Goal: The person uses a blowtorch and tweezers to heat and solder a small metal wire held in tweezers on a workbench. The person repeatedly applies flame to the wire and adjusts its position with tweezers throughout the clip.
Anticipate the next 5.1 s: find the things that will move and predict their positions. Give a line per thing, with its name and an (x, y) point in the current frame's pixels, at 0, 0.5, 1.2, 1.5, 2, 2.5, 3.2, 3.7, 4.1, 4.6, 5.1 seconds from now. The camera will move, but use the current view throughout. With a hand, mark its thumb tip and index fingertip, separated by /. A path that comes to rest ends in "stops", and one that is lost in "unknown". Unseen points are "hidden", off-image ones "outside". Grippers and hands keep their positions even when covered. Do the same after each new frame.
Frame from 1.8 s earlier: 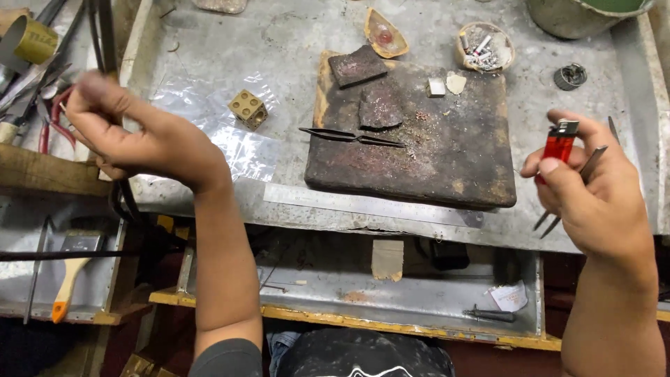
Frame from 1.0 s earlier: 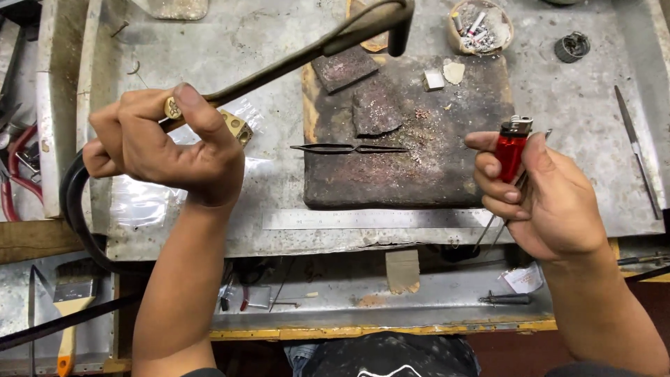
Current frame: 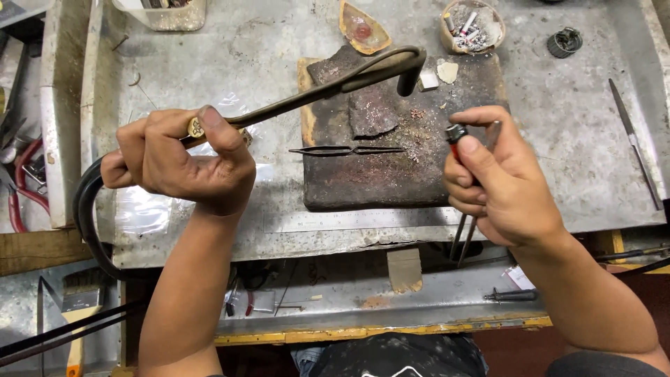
brass blowtorch with black hose: (281, 106) (281, 106) (307, 122) (322, 138) (308, 131) (308, 122) (285, 111) (292, 118) (290, 118) (285, 129) (280, 139)
red lighter: (459, 147) (510, 95) (537, 122) (537, 122) (537, 122) (537, 122) (537, 122) hidden hidden hidden hidden
long steel tweezers: (474, 194) (547, 111) (529, 73) (505, 81) (487, 97) (488, 95) (473, 74) (470, 76) (468, 77) (468, 82) (464, 86)
left hand: (199, 116)/(207, 132) (202, 114)/(209, 129) (233, 121)/(233, 134) (255, 127)/(250, 139) (242, 116)/(233, 130) (244, 108)/(232, 124) (210, 106)/(202, 109) (225, 112)/(216, 112) (222, 112)/(215, 114) (211, 123)/(203, 120) (210, 130)/(196, 126)
right hand: (462, 144)/(458, 124) (509, 98)/(508, 92) (604, 12)/(528, 66) (485, 98)/(498, 81) (475, 107)/(487, 92) (477, 104)/(488, 92) (463, 82)/(480, 66) (460, 87)/(476, 69) (460, 86)/(476, 69) (456, 94)/(473, 75) (455, 95)/(470, 78)

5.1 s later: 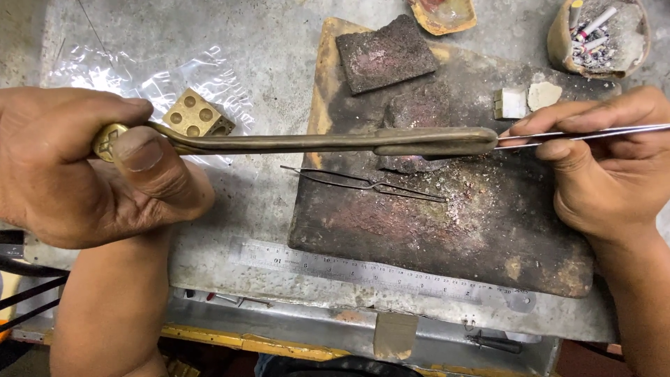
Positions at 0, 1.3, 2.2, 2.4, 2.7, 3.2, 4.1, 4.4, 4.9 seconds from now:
brass blowtorch with black hose: (272, 143) (276, 140) (274, 132) (274, 138) (276, 137) (277, 139) (273, 132) (296, 149) (338, 182)
long steel tweezers: (571, 135) (567, 137) (570, 134) (569, 136) (570, 137) (570, 135) (568, 135) (581, 145) (595, 159)
left hand: (158, 120)/(141, 103) (151, 126)/(143, 97) (170, 126)/(142, 94) (154, 123)/(141, 100) (144, 123)/(143, 93) (147, 129)/(140, 94) (159, 115)/(140, 91) (171, 139)/(163, 99) (224, 186)/(221, 134)
right hand: (551, 145)/(584, 124) (551, 148)/(585, 127) (556, 145)/(588, 124) (555, 146)/(587, 125) (554, 146)/(585, 125) (554, 147)/(587, 123) (553, 147)/(586, 123) (587, 155)/(608, 136) (592, 166)/(614, 148)

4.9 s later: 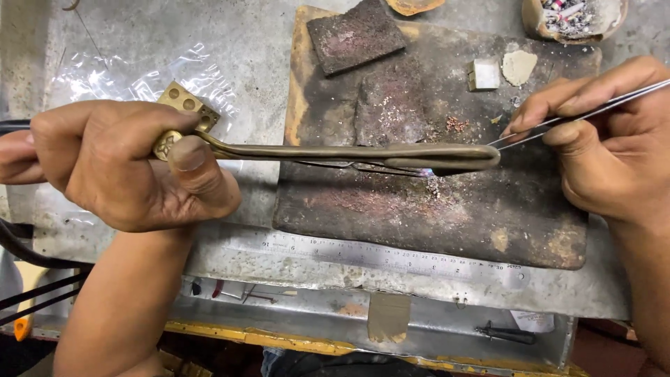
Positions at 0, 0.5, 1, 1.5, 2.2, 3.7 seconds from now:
long steel tweezers: (567, 119) (568, 117) (567, 120) (552, 127) (556, 126) (558, 123)
left hand: (184, 152)/(189, 112) (189, 139)/(188, 113) (196, 145)/(192, 115) (176, 124)/(175, 106) (186, 147)/(180, 120) (191, 141)/(180, 116)
right hand: (563, 126)/(586, 107) (559, 121)/(587, 101) (559, 125)/(587, 105) (557, 135)/(578, 109) (556, 135)/(575, 108) (555, 133)/(573, 107)

